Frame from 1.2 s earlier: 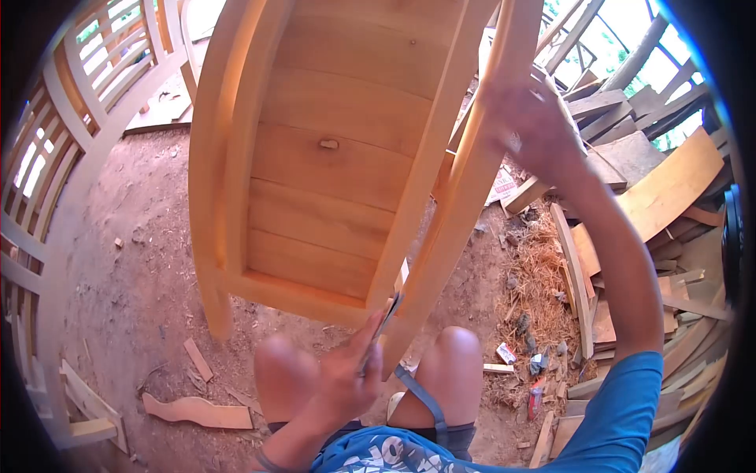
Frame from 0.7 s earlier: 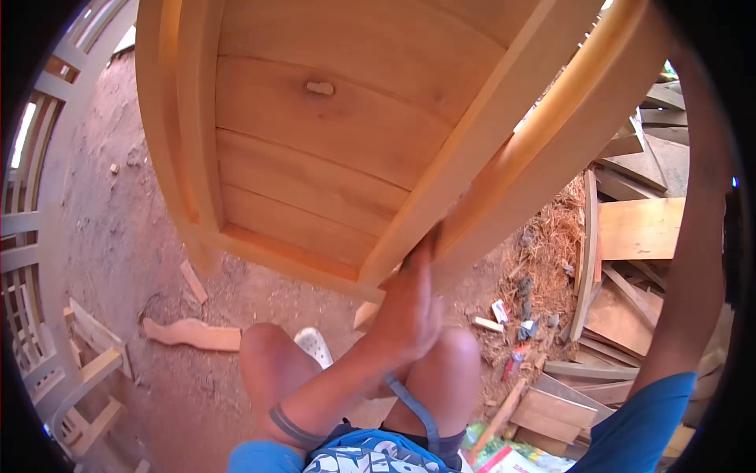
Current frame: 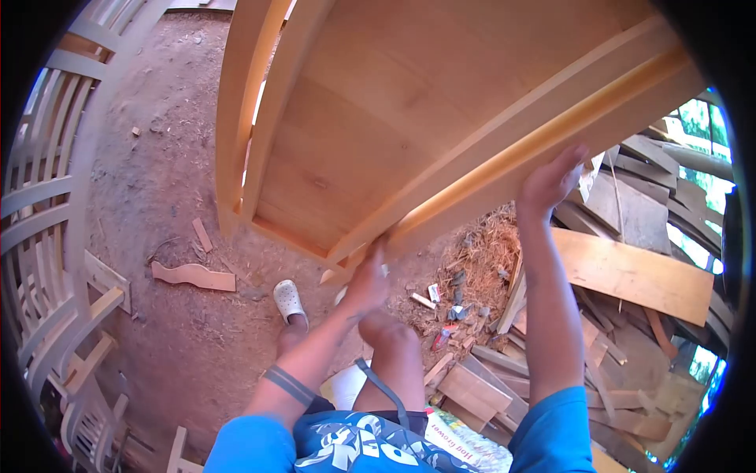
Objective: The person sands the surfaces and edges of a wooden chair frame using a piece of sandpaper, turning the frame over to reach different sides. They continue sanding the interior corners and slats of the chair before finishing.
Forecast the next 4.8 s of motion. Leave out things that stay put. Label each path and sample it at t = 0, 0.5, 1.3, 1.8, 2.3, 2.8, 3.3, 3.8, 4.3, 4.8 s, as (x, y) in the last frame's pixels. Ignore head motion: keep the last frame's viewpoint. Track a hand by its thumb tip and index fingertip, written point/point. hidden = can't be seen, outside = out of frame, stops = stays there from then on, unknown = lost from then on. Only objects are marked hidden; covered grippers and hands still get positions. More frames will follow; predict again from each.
piece of sandpaper: (383, 239) (526, 156) (597, 109) (670, 57) hidden hidden (653, 73) (664, 54) hidden (577, 110)
left hand: (395, 263)/(399, 221) (488, 217)/(498, 156) (619, 155)/(606, 100) (693, 109)/(667, 72) unknown
right hand: (582, 146)/(568, 131) (652, 138)/(623, 104) (690, 99)/(653, 68) unknown

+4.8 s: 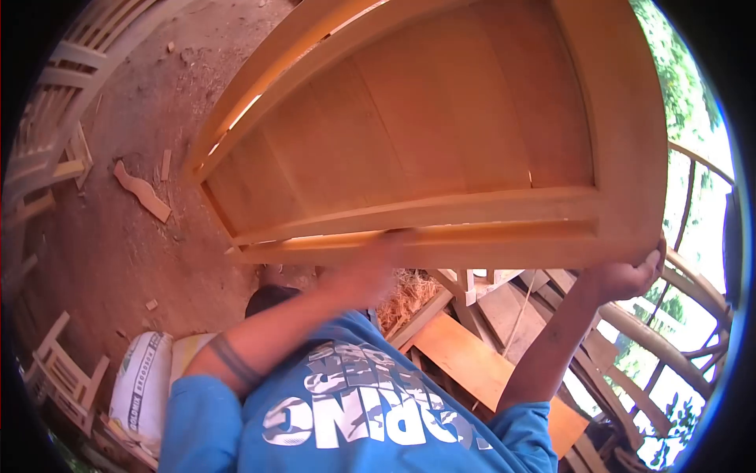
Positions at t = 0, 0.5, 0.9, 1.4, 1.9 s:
piece of sandpaper: (399, 233) (316, 241) (349, 236) (402, 232) (284, 244)
left hand: (388, 265)/(411, 230) (337, 264)/(354, 236) (353, 265)/(371, 232) (411, 273)/(417, 230) (302, 269)/(299, 244)
right hand: (652, 243)/(657, 231) (651, 243)/(659, 235) (650, 240)/(656, 229) (646, 237)/(648, 221) (640, 237)/(642, 223)

